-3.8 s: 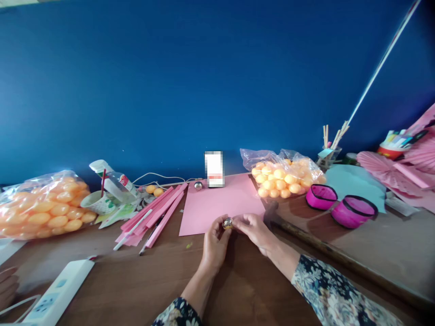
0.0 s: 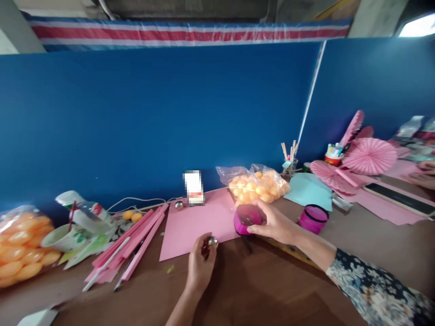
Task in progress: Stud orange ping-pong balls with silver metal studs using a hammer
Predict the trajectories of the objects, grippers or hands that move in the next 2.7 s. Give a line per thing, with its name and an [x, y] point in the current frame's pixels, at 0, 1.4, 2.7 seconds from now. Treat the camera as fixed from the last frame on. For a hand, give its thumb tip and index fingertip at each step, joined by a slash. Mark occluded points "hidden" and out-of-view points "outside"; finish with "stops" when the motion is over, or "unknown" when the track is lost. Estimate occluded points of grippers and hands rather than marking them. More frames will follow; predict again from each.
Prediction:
magenta mesh cup of studs: [247, 219] [215, 242] [220, 230]
left hand: [216, 244]/[212, 234] [212, 226]/[217, 224] [210, 222]/[210, 220]
right hand: [250, 228]/[247, 206] [223, 242]/[213, 233] [224, 239]/[211, 219]

